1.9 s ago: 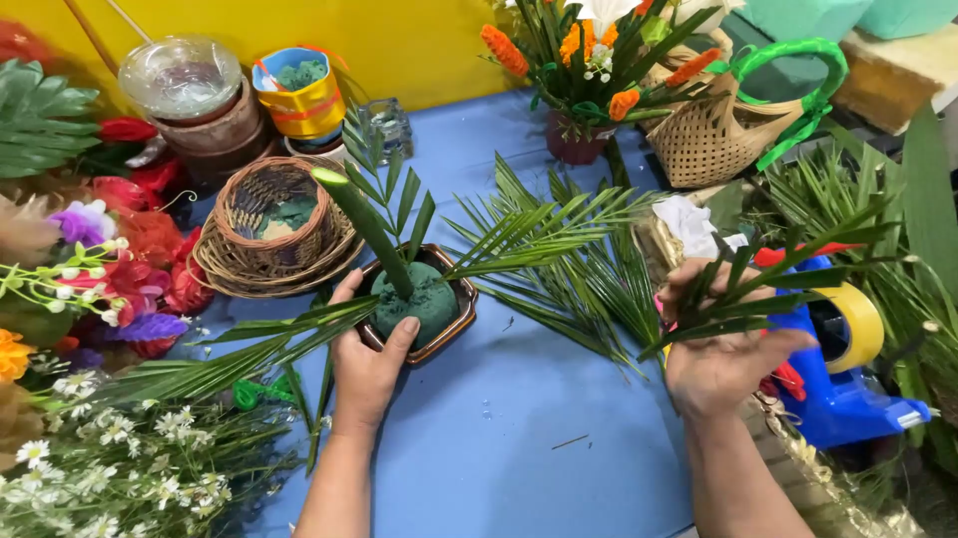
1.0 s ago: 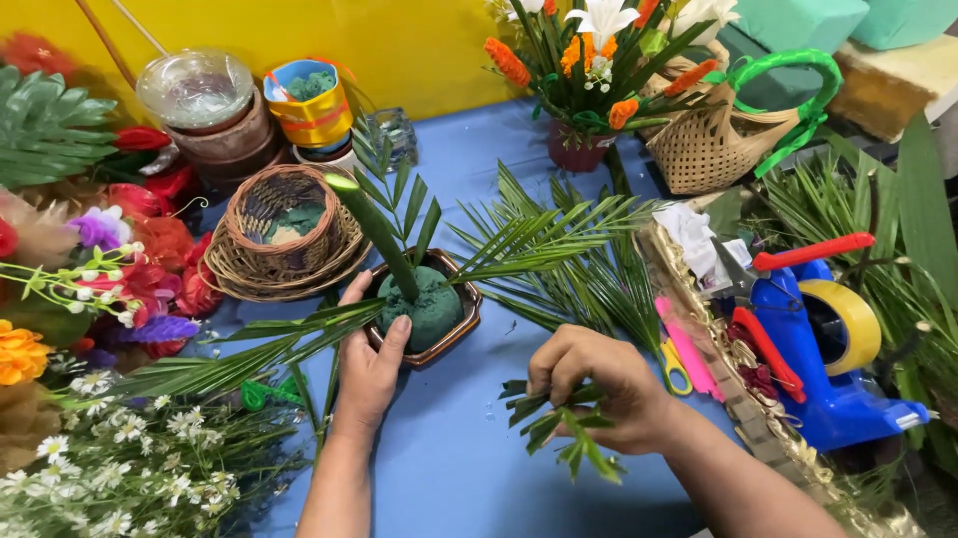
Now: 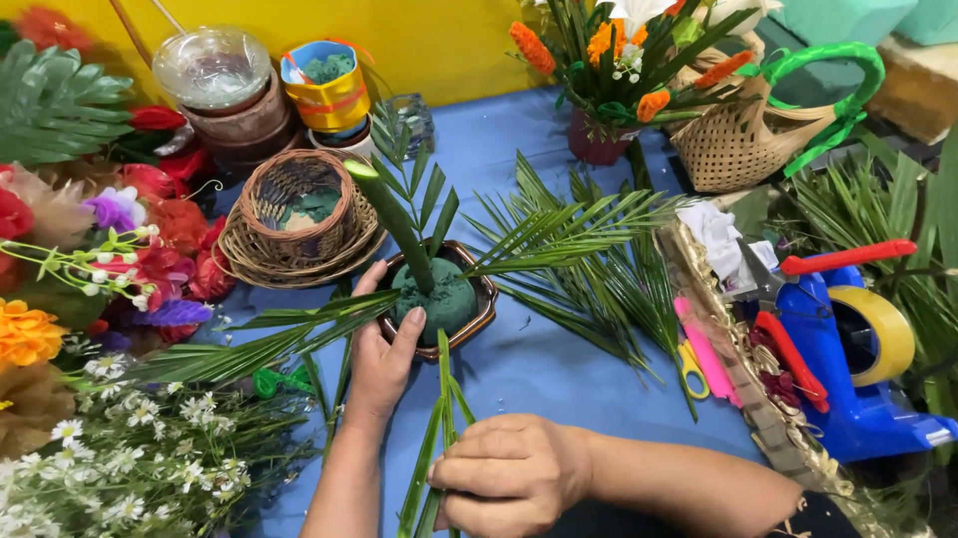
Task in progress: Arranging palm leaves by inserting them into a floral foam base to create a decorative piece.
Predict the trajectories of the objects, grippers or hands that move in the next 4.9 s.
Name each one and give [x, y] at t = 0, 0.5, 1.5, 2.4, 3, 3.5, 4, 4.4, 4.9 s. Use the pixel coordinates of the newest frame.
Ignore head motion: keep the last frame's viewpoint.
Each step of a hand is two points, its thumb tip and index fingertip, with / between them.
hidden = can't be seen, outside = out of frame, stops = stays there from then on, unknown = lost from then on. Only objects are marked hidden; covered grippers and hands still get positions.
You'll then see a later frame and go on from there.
trimmed light green palm frond: [442, 441] [451, 437] [455, 454] [432, 467] [415, 443] [418, 430] stops
left hand: [414, 311]/[383, 266] [420, 310]/[394, 270] [422, 309]/[400, 268] [423, 300]/[409, 257] [427, 289]/[417, 247] stops
right hand: [444, 528]/[448, 504] [481, 517]/[470, 494] [475, 486]/[471, 477] [440, 489]/[437, 479] [415, 480]/[411, 464] [420, 497]/[421, 480] [421, 483]/[419, 469] [431, 473]/[426, 465] [413, 481]/[412, 471]

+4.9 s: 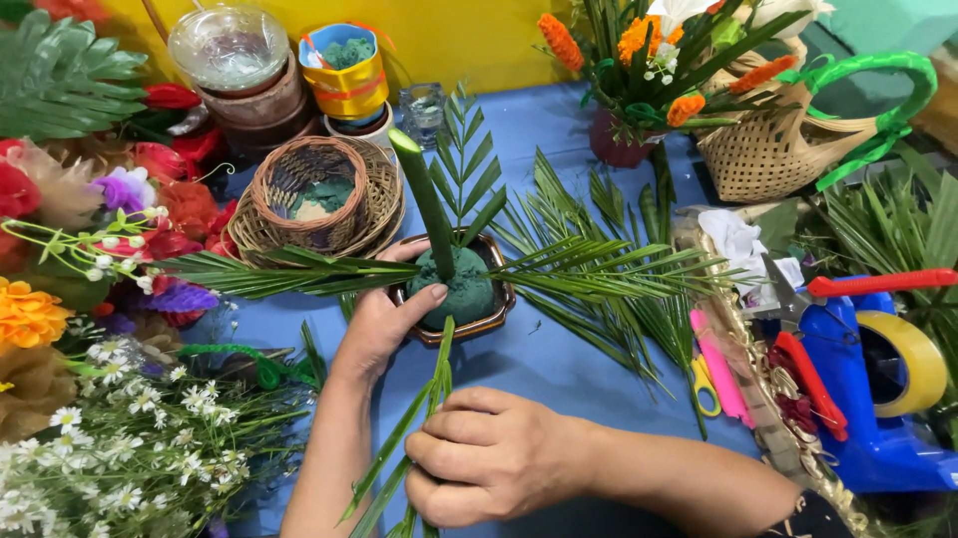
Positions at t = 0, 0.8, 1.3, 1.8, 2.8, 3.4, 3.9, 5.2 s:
brown pot with green floral foam and stalk: [452, 287] [453, 286] [456, 287] [456, 287] [455, 285] [456, 283] [456, 284] [471, 284]
trimmed light green palm frond: [424, 441] [422, 432] [414, 439] [412, 430] [420, 415] [426, 409] [432, 402] [461, 395]
left hand: [440, 289]/[432, 244] [445, 285]/[431, 245] [444, 287]/[431, 246] [446, 287]/[434, 247] [452, 289]/[434, 242] [453, 289]/[436, 243] [449, 286]/[419, 231] [431, 264]/[443, 236]
right hand: [419, 494]/[418, 482] [427, 463]/[423, 450] [420, 457]/[419, 448] [426, 420]/[426, 416] [431, 393]/[425, 385] [449, 377]/[438, 362] [463, 345]/[448, 325] [540, 311]/[547, 300]

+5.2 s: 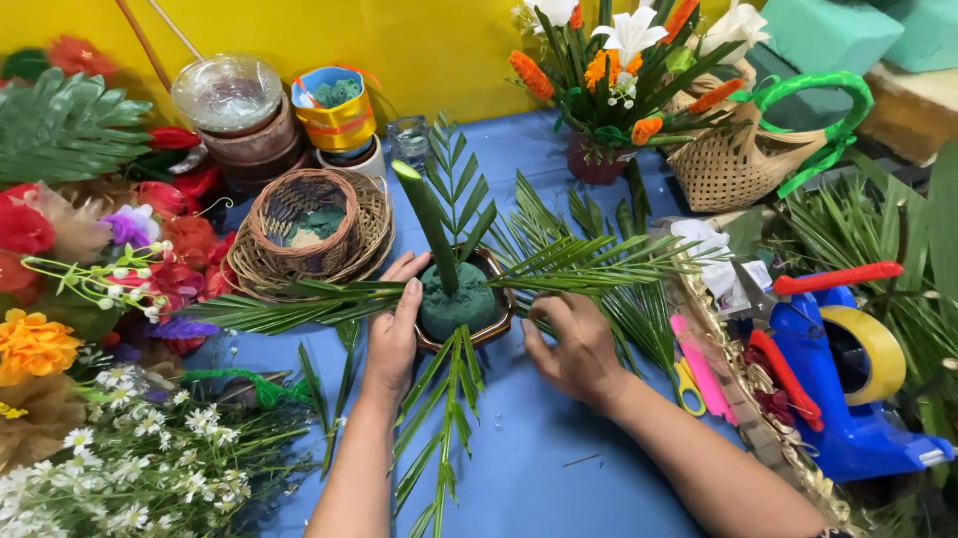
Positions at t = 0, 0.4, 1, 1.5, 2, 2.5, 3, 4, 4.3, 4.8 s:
left hand: [417, 282]/[426, 256] [427, 285]/[429, 256] [429, 293]/[427, 263] [425, 291]/[427, 265] [426, 292]/[430, 267] [428, 294]/[428, 268] [426, 293]/[426, 270] [425, 293]/[425, 272] [430, 299]/[425, 272] [435, 303]/[424, 273]
right hand: [522, 322]/[529, 312] [538, 320]/[545, 289] [576, 276]/[570, 263] [605, 273]/[607, 258] [587, 288]/[598, 284] [605, 286]/[609, 297] [612, 281]/[628, 289] [605, 313]/[639, 306] [618, 342]/[642, 324] [623, 335]/[626, 312]

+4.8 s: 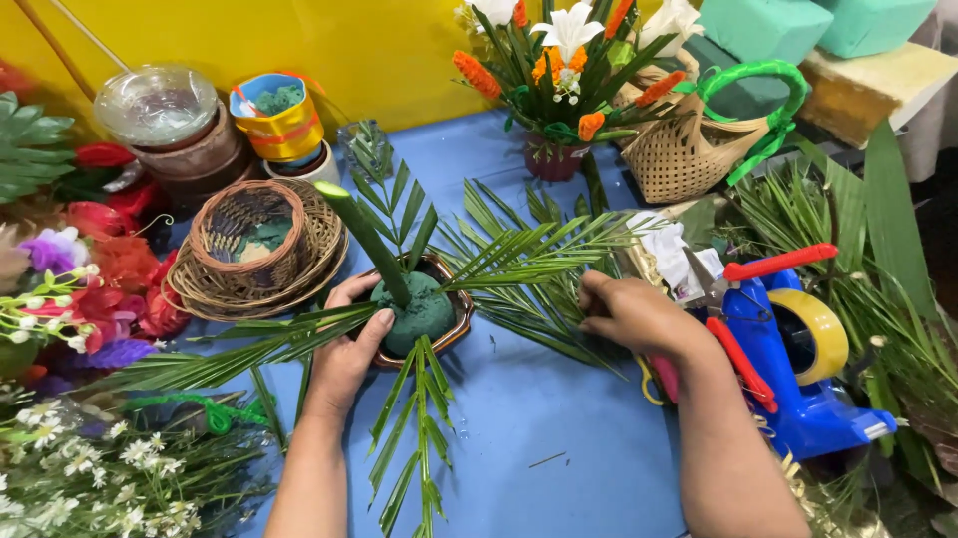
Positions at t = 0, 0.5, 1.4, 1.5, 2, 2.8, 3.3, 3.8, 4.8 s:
small dark green palm frond: hidden [574, 281] [513, 210] [507, 209] [502, 206] [486, 197] stops
right hand: [583, 330]/[585, 307] [566, 280]/[566, 283] [501, 222]/[504, 212] [489, 220]/[497, 216] [478, 223]/[484, 220] [470, 218]/[478, 212] [461, 223]/[467, 215] stops

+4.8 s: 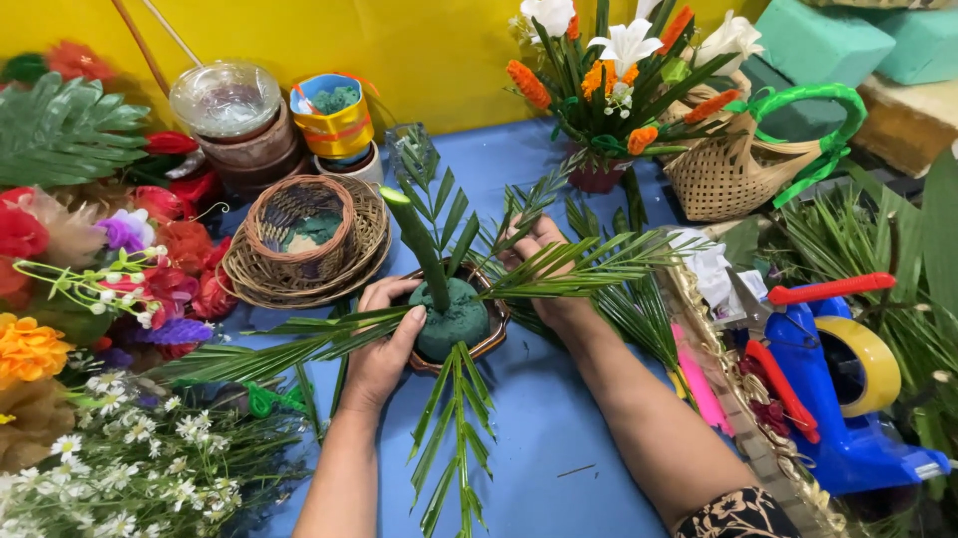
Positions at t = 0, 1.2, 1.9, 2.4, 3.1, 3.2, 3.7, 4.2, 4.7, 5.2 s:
small dark green palm frond: [528, 208] [516, 214] [511, 217] [517, 213] [534, 211] [536, 211] [528, 213] [516, 218] [512, 224] [509, 227]
right hand: [510, 228]/[512, 226] [488, 240]/[490, 238] [489, 243]/[489, 236] [493, 237]/[497, 238] [513, 228]/[518, 229] [522, 226]/[526, 229] [505, 229]/[508, 233] [497, 236]/[499, 239] [490, 245]/[497, 245] [484, 251]/[486, 248]

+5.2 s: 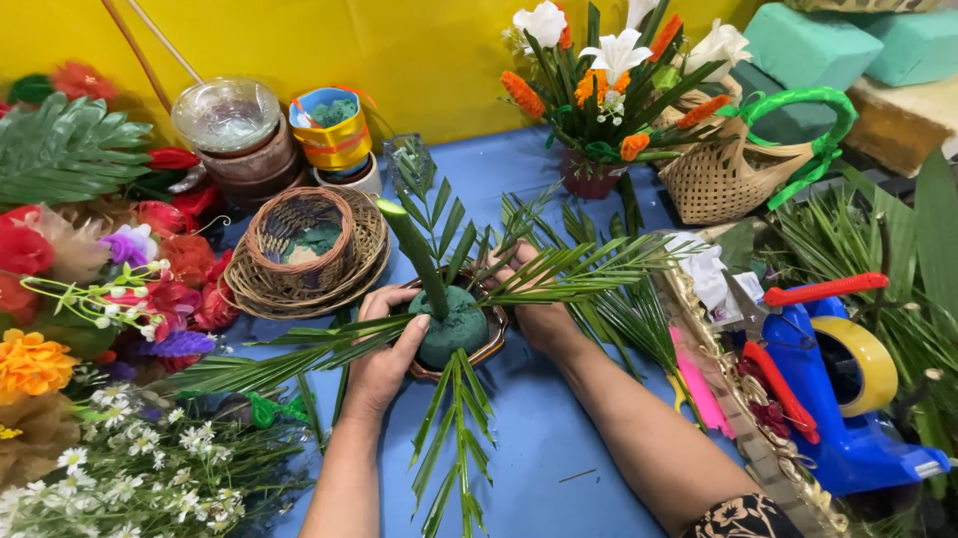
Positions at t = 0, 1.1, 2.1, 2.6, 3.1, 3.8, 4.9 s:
dark green palm frond: hidden hidden hidden hidden [580, 244] [556, 228] [528, 238]
right hand: [482, 259]/[484, 256] [479, 258]/[482, 259] [556, 273]/[568, 274] [574, 274]/[580, 268] [581, 281]/[586, 270] [586, 272]/[581, 264] [552, 279]/[544, 265]

